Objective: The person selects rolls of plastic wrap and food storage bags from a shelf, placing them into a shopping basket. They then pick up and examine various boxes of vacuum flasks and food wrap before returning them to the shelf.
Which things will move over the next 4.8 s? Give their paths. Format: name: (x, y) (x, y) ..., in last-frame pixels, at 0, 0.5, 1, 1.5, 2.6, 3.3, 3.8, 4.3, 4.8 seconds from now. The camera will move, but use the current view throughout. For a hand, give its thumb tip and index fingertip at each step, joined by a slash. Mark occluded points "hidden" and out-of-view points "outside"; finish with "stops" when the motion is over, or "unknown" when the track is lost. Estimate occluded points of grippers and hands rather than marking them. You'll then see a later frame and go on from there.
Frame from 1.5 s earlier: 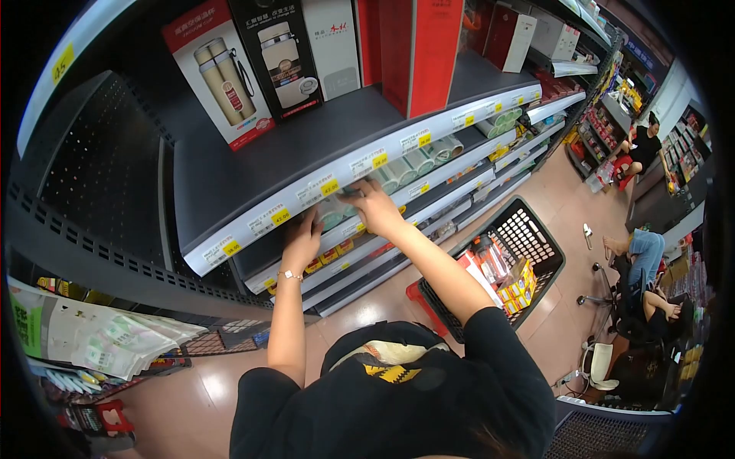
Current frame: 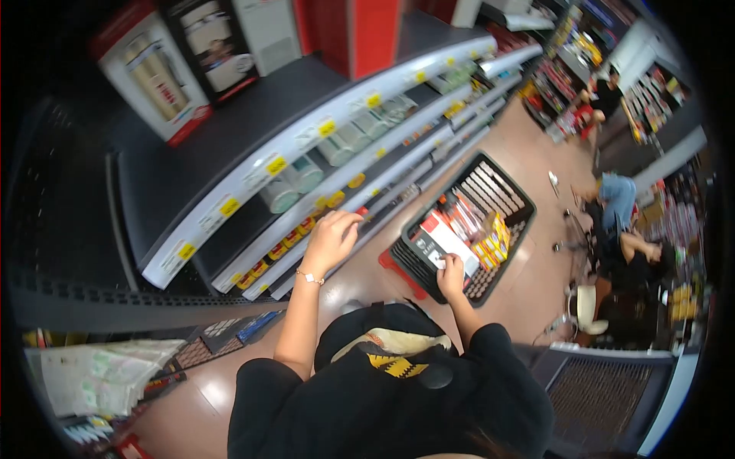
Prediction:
pair of yellow food wrap boxes: (493, 244) (493, 244) (493, 244) (500, 233) (493, 234) (495, 218) (394, 265) (293, 288) (243, 283)
left hand: (354, 225)/(358, 221) (439, 242)/(439, 238) (450, 257)/(449, 253) (434, 270)/(432, 266) (419, 275)/(417, 271) (484, 254)/(470, 237) (416, 301)/(389, 278) (287, 321)/(284, 294) (238, 324)/(230, 296)
right hand: (444, 270)/(443, 259) (456, 291)/(456, 287) (495, 261)/(505, 248) (485, 242)/(495, 230) (487, 227)/(498, 230) (537, 252)/(518, 238) (473, 295)/(439, 257) (368, 337)/(334, 285) (286, 328)/(261, 292)

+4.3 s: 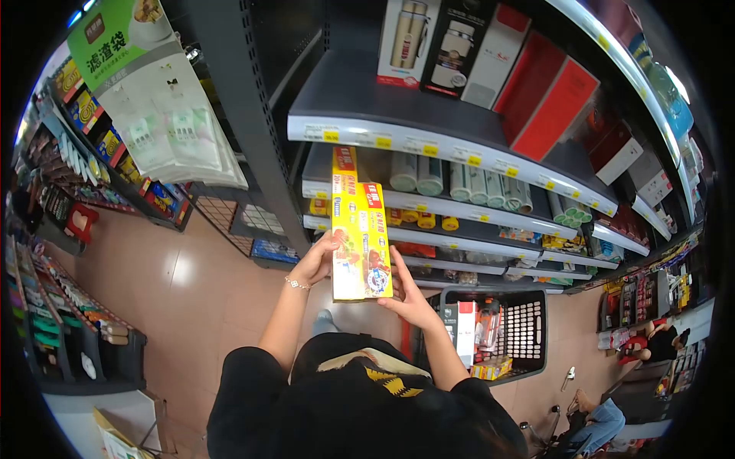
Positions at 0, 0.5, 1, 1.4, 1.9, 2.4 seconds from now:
pair of yellow food wrap boxes: (359, 232) (327, 195) (327, 176) (327, 171) stops
left hand: (337, 243)/(350, 229) (304, 211)/(314, 196) (309, 202)/(305, 177) (313, 181)/(308, 166) (316, 197)/(305, 169) (312, 196)/(305, 171)
right hand: (377, 304)/(391, 252) (329, 247)/(344, 208) (332, 197)/(349, 168) (337, 173)/(345, 163) (336, 171)/(341, 164) (339, 176)/(345, 162)

